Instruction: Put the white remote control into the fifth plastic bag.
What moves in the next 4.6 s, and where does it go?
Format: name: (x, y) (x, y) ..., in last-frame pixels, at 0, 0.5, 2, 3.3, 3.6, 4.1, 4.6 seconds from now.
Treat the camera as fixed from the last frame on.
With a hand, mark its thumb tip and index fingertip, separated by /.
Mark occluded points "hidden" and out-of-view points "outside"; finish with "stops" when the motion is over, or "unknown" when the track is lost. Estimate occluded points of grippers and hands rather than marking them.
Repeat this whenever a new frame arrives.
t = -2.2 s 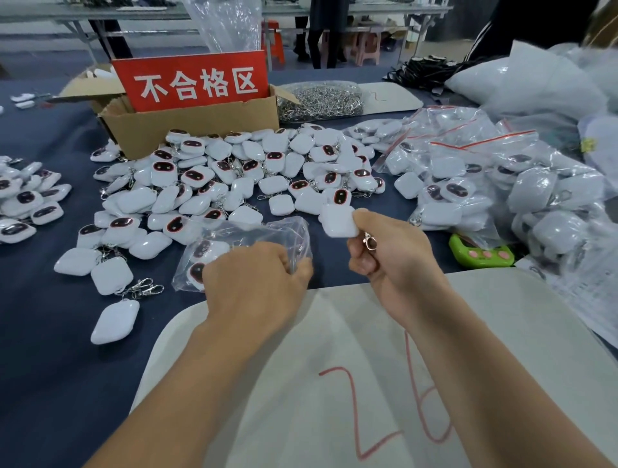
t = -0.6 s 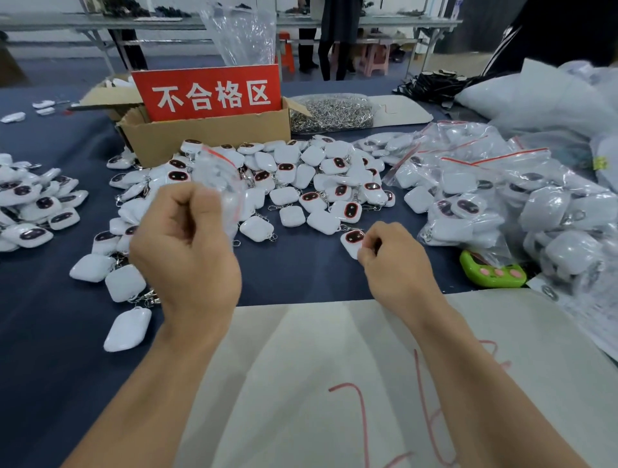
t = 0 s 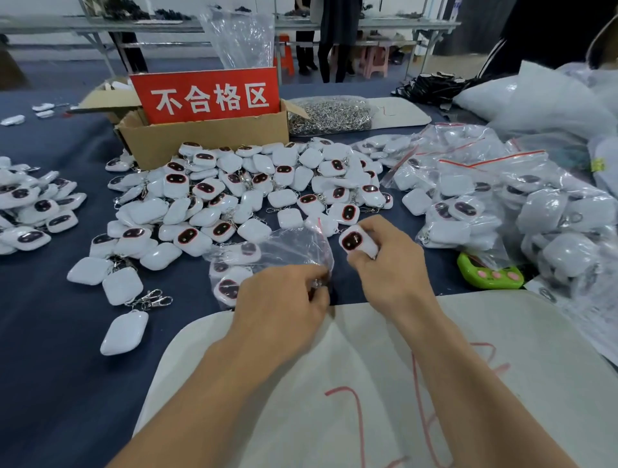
clear zip bag of remotes: (270, 261) (255, 260) (255, 260) (255, 260) (255, 260) (257, 257) (246, 263)
white keychain remote: (357, 242) (336, 254) (329, 260) (320, 240) (321, 248) (351, 242) (327, 249)
left hand: (321, 279)/(326, 276) (325, 249)/(336, 229) (331, 249)/(336, 244) (321, 241)/(314, 210) (311, 244)/(308, 227) (317, 260)/(303, 278) (323, 266)/(318, 275)
right hand: (356, 251)/(351, 238) (338, 258)/(325, 252) (326, 276)/(318, 260) (339, 238)/(324, 261) (330, 253)/(320, 257) (355, 241)/(355, 243) (322, 270)/(318, 283)

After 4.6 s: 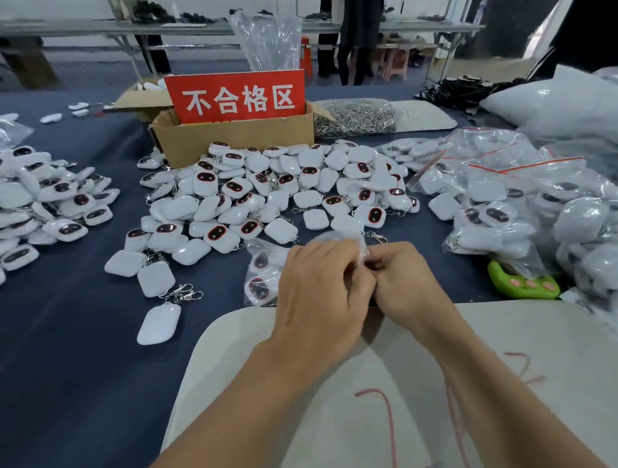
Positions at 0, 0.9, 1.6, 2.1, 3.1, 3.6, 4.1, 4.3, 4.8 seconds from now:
clear zip bag of remotes: (290, 261) (316, 275) (333, 270) (347, 277) stops
white keychain remote: (355, 251) (327, 282) (327, 282) hidden hidden hidden hidden hidden hidden
white keychain remote: (348, 225) (348, 225) (394, 243) (392, 229) (355, 256) (354, 249) (361, 241) (357, 243) (363, 237)
left hand: (354, 267)/(350, 276) (274, 252)/(284, 237) (292, 259)/(315, 250) (348, 243)/(358, 225) (354, 243)/(358, 231) (350, 242)/(354, 234) (351, 245)/(350, 235) (349, 244)/(350, 225) (354, 235)/(357, 226)
right hand: (350, 271)/(347, 284) (377, 252)/(357, 220) (393, 254)/(381, 234) (386, 221)/(401, 220) (357, 256)/(343, 254) (344, 263)/(341, 249) (374, 244)/(377, 227) (372, 243)/(372, 227) (364, 241)/(355, 228)

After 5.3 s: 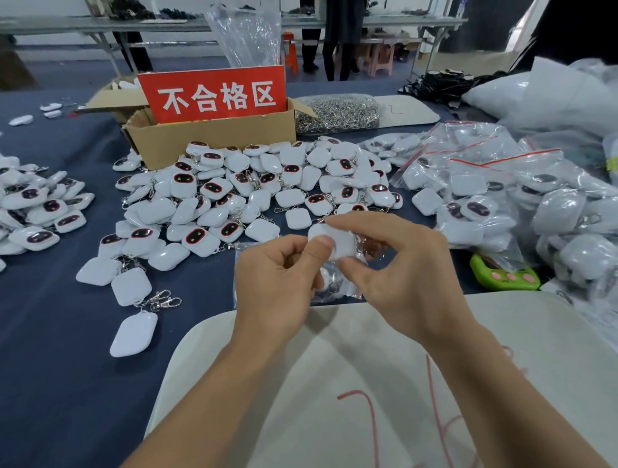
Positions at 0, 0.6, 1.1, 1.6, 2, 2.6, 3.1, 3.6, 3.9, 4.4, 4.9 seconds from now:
clear zip bag of remotes: (324, 280) (288, 262) (275, 258) (222, 191) (238, 261) stops
white keychain remote: (332, 241) (367, 261) (342, 245) hidden hidden hidden hidden hidden hidden hidden hidden
white keychain remote: (351, 209) (351, 209) (351, 209) (345, 212) (353, 241) (338, 248) (347, 256) (355, 259) (349, 260) stops
left hand: (324, 233)/(324, 270) (331, 260)/(322, 281) (331, 249)/(336, 268) (216, 186)/(228, 208) (309, 264)/(289, 279) (331, 261)/(335, 246) (342, 263)/(343, 248) (349, 263)/(351, 257) (341, 251)/(350, 263) (336, 248)/(349, 255) (340, 249)/(350, 263)
right hand: (343, 260)/(333, 218) (381, 240)/(396, 264) (341, 272)/(325, 274) (334, 242)/(351, 199) (363, 256)/(352, 234) (337, 264)/(333, 240) (349, 257)/(335, 252) (359, 258)/(340, 247) (351, 255)/(335, 250) (345, 271)/(331, 250) (357, 250)/(335, 248)

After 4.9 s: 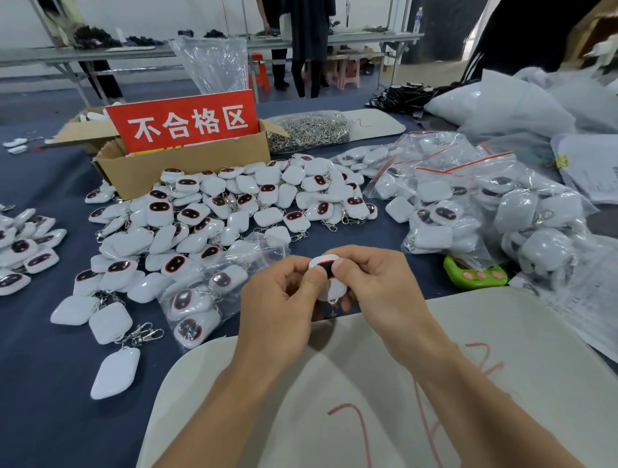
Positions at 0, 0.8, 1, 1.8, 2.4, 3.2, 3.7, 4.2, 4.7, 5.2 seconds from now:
white keychain remote: (327, 275) (327, 272) (328, 265) (327, 268) (324, 266) (327, 265) (325, 264) (328, 266) (316, 254) (262, 254)
white keychain remote: (277, 235) (277, 235) (277, 235) (277, 235) (277, 235) (277, 235) (277, 235) (277, 235) (277, 235) (302, 243)
left hand: (318, 264)/(330, 277) (308, 263)/(329, 274) (308, 265)/(324, 262) (318, 271)/(328, 255) (313, 278)/(317, 255) (324, 276)/(322, 248) (322, 279)/(321, 250) (315, 270)/(308, 239) (286, 275)/(262, 220) (260, 279)/(270, 213)
right hand: (336, 264)/(314, 264) (333, 285)/(314, 262) (332, 273)/(332, 255) (332, 272)/(321, 257) (340, 269)/(329, 256) (333, 278)/(329, 256) (339, 273)/(317, 253) (331, 268)/(321, 269) (320, 246)/(330, 255) (274, 252)/(272, 275)

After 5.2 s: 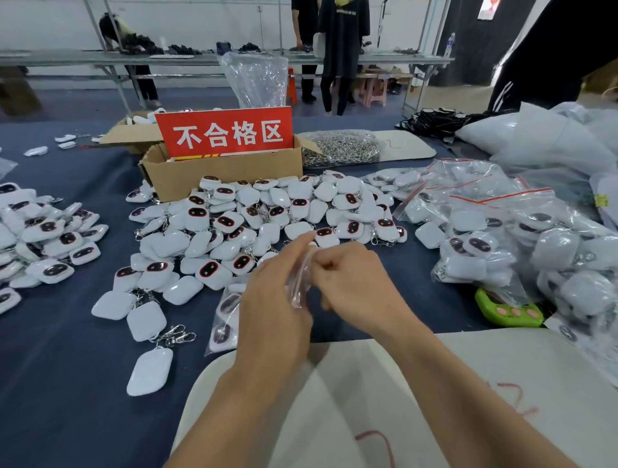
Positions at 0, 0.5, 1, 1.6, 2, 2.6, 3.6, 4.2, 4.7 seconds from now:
clear zip bag of remotes: (259, 299) (237, 304) (263, 314) (285, 312) (289, 312) (281, 310) (259, 315) stops
white keychain remote: (338, 263) (361, 272) (382, 281) (376, 285) (375, 284) (384, 276) (363, 288) (370, 293) (372, 293)
left hand: (293, 294)/(309, 231) (305, 263)/(284, 214) (360, 313)/(362, 281) (246, 291)/(258, 258) (248, 296)/(251, 268) (213, 260)/(214, 244) (355, 294)/(356, 286) (368, 300)/(359, 303) (373, 298)/(367, 298)
right hand: (309, 269)/(307, 292) (313, 271)/(310, 260) (399, 272)/(379, 287) (375, 292)/(363, 283) (373, 289)/(362, 284) (382, 287)/(380, 276) (368, 283)/(352, 283) (374, 290)/(358, 294) (368, 291)/(358, 294)

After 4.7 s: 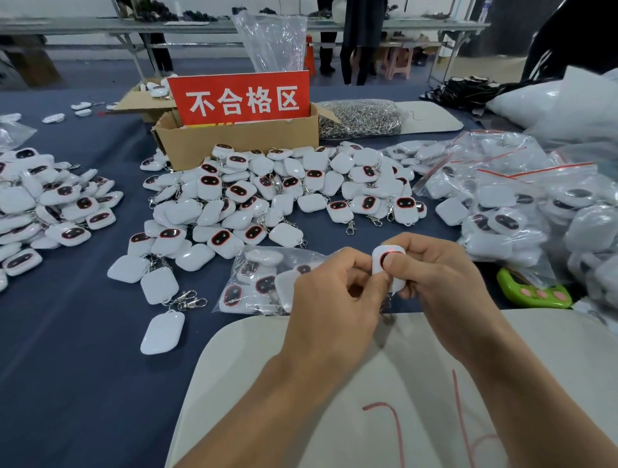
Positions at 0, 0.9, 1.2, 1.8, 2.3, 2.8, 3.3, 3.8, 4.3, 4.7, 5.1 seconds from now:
clear zip bag of remotes: (268, 281) (268, 281) (268, 281) (268, 281) (268, 281) (268, 281) (268, 281) (268, 281) (278, 275) (282, 282) (306, 286)
white keychain remote: (388, 265) (378, 258) (370, 259) (378, 275) (372, 264) (372, 252) (368, 246) (371, 254) (374, 271) (363, 265) (322, 297)
left hand: (389, 271)/(383, 271) (369, 265)/(370, 265) (366, 259)/(362, 246) (368, 273)/(372, 265) (371, 264)/(370, 257) (345, 250)/(358, 252) (360, 264)/(357, 232) (352, 269)/(365, 236) (345, 267)/(334, 281) (358, 278)/(374, 252) (223, 236)/(218, 214)
right hand: (384, 264)/(373, 267) (376, 276)/(358, 259) (373, 279)/(352, 260) (383, 278)/(362, 279) (380, 290)/(354, 270) (382, 256)/(381, 248) (385, 264)/(383, 245) (382, 263)/(385, 238) (389, 277)/(380, 273) (352, 280)/(354, 303) (393, 261)/(393, 278)

